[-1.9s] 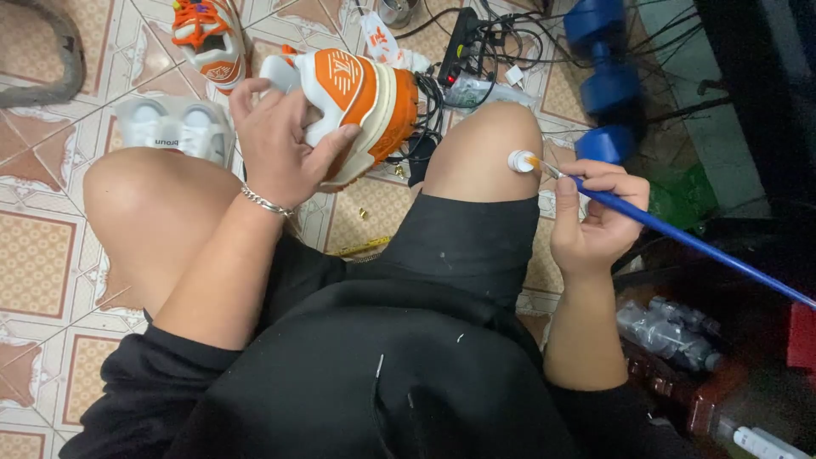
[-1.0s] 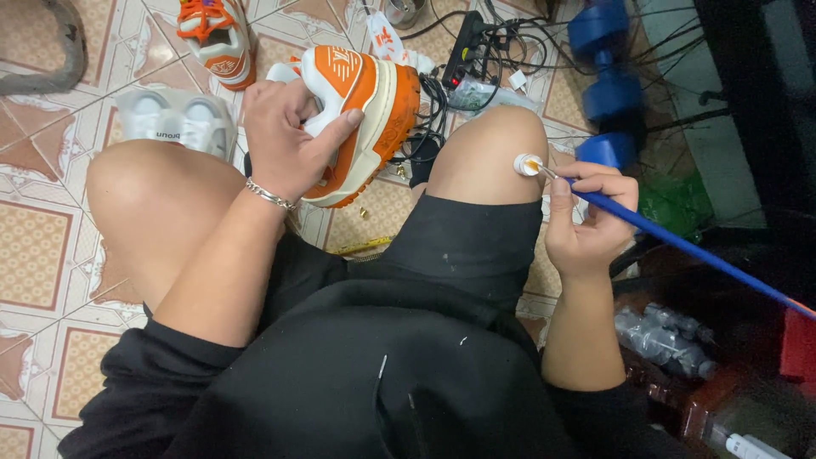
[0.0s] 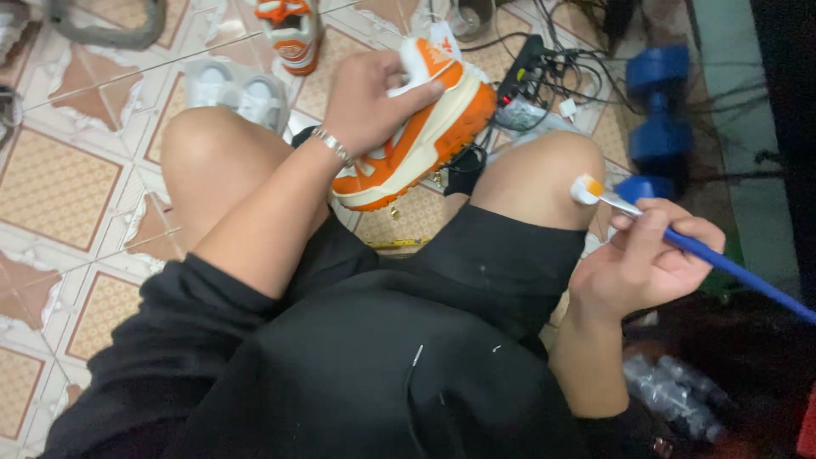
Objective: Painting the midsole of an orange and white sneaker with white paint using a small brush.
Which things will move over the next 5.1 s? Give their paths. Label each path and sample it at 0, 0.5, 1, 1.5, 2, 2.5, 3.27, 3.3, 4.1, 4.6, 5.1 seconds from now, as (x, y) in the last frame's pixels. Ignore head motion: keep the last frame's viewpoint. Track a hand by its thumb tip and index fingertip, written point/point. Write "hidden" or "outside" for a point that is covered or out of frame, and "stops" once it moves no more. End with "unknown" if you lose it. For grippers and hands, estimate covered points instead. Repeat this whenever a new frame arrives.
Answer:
blue-handled paintbrush: (701, 251) (586, 207) (569, 207) (564, 204) (563, 218) (555, 215) (553, 214) (554, 215) (556, 217) (560, 210) (571, 216)
left hand: (434, 88)/(393, 98) (439, 65)/(398, 100) stops
right hand: (655, 211)/(682, 227) (527, 151)/(544, 158) (490, 153)/(514, 160) (488, 145)/(508, 150) (494, 147)/(513, 154) (470, 154)/(494, 161) (476, 151)/(500, 158) (478, 150)/(502, 157) (476, 154)/(498, 161) (486, 143)/(505, 150) (498, 147)/(515, 156)

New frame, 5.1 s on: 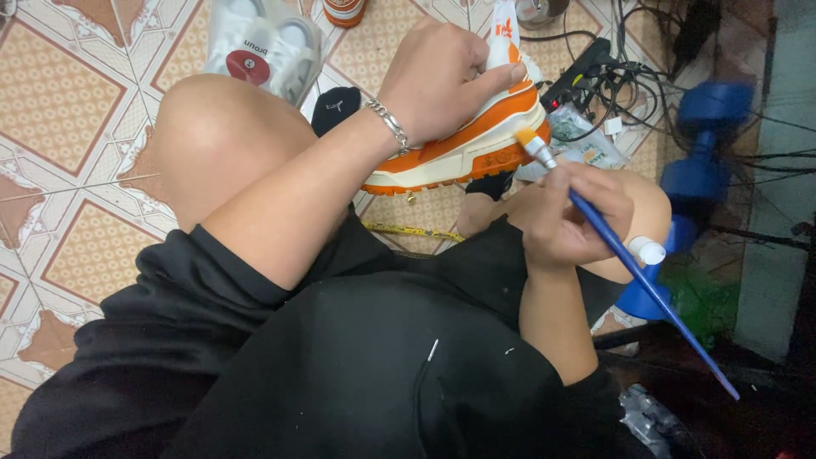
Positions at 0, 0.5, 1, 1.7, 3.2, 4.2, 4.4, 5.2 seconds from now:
blue-handled paintbrush: (629, 263) (626, 261) (622, 258) (599, 281) (603, 274) (551, 190) (531, 167) (660, 212)
left hand: (514, 65)/(461, 90) (515, 68)/(456, 94) (513, 69)/(456, 95) (511, 77)/(460, 97) (509, 77)/(454, 103) (499, 64)/(452, 97) (499, 67)/(454, 97) (492, 45)/(440, 83)
right hand: (561, 170)/(582, 186) (558, 171)/(581, 185) (547, 168)/(573, 181) (537, 166)/(550, 178) (545, 167)/(562, 179) (542, 120)/(556, 111) (514, 117)/(524, 108) (679, 160)/(614, 127)

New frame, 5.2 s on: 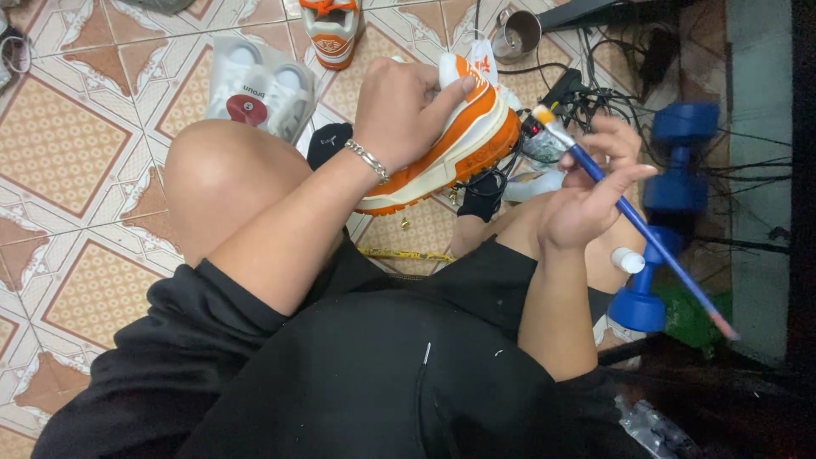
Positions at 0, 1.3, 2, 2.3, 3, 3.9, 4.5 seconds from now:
blue-handled paintbrush: (635, 221) (538, 270) (559, 249) (541, 264) (532, 272) (546, 272) (550, 277)
right hand: (646, 171)/(586, 144) (482, 174)/(488, 190) (501, 160)/(510, 176) (462, 187)/(470, 199) (462, 193)/(470, 206) (481, 182)/(497, 199) (464, 199)/(479, 212)

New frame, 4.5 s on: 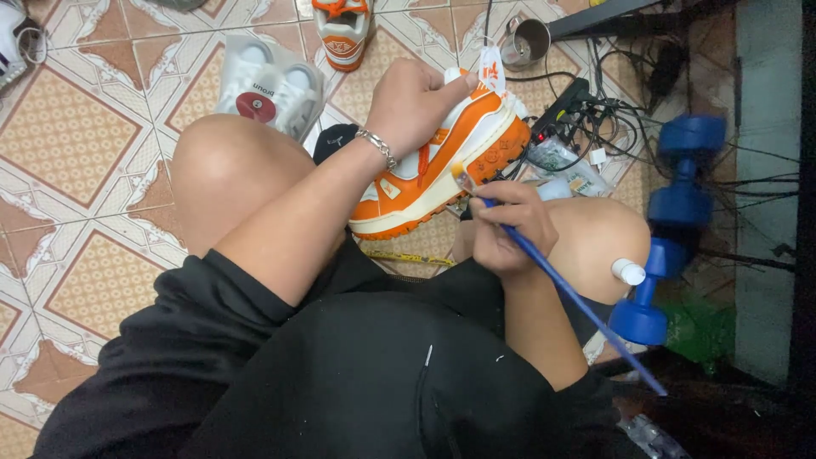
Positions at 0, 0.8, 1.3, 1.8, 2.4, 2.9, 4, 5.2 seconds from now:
orange and white sneaker: (445, 156) (443, 153) (441, 149) (434, 142) (431, 138) (430, 134) (461, 157) (448, 164)
blue-handled paintbrush: (557, 279) (558, 271) (509, 275) (501, 273) (477, 275) (511, 260) (752, 361) (759, 406)
left hand: (468, 79)/(431, 124) (468, 81)/(430, 121) (469, 78)/(431, 120) (471, 85)/(436, 119) (472, 84)/(434, 115) (473, 87)/(439, 111) (472, 91)/(432, 136) (458, 103)/(441, 126)
right hand: (474, 199)/(488, 212) (497, 178)/(510, 196) (462, 192)/(464, 199) (459, 188)/(463, 194) (447, 204)/(444, 201) (476, 173)/(481, 187) (742, 317)/(755, 340) (658, 281)/(662, 307)

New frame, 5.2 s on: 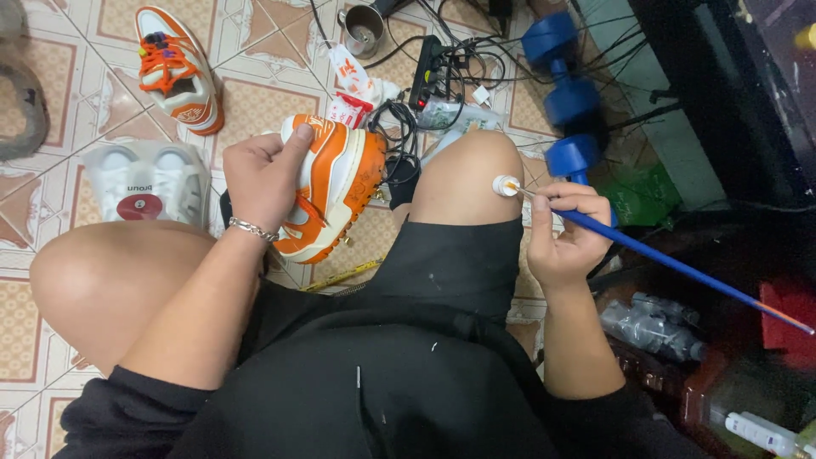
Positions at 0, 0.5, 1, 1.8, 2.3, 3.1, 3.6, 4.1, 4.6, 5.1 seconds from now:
blue-handled paintbrush: (658, 256) (656, 252) (646, 223) (471, 223) (451, 242) (430, 261) (437, 266) (444, 262) (434, 267) (433, 265)
left hand: (297, 127)/(298, 153) (301, 129)/(301, 152) (307, 133)/(292, 182) (301, 115)/(288, 165) (300, 110)/(285, 168) (291, 105)/(283, 159) stops
right hand: (536, 192)/(551, 212) (537, 189)/(551, 210) (566, 189)/(594, 191) (381, 198)/(405, 201) (363, 203)/(378, 211) (348, 218)/(364, 224) stops

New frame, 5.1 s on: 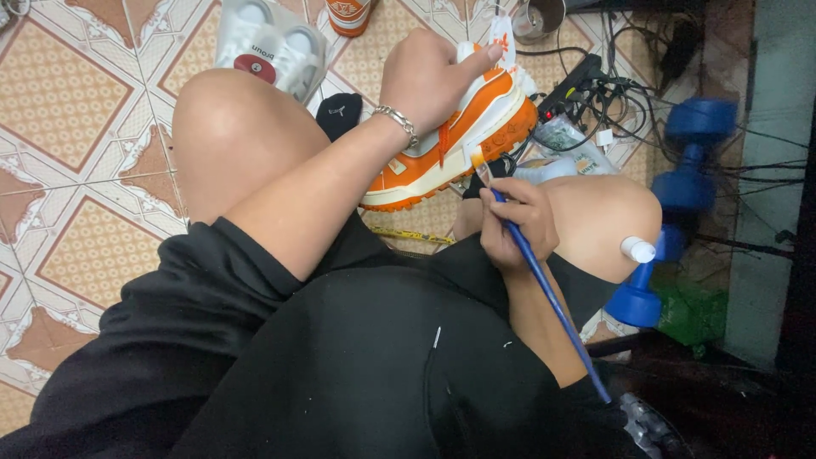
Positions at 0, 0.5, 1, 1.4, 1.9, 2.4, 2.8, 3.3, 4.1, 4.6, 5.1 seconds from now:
blue-handled paintbrush: (541, 278) (535, 280) (542, 282) (544, 277) (514, 278) (521, 269) (512, 267) (510, 269) (504, 273) (526, 278) (521, 277)
left hand: (492, 48)/(442, 95) (494, 53)/(443, 98) (495, 55)/(444, 99) (496, 55)/(446, 96) (499, 54)/(450, 95) (499, 57)/(449, 98) (500, 57)/(450, 96) (503, 61)/(451, 97) (502, 62)/(449, 99) (499, 60)/(446, 104) (497, 58)/(446, 102)
right hand: (484, 190)/(501, 207) (484, 192)/(498, 210) (486, 193)/(501, 210) (493, 190)/(503, 205) (474, 190)/(482, 202) (490, 178)/(496, 195) (483, 191)/(488, 195) (485, 183)/(490, 194) (469, 193)/(473, 203) (479, 192)/(488, 208) (478, 192)/(487, 208)

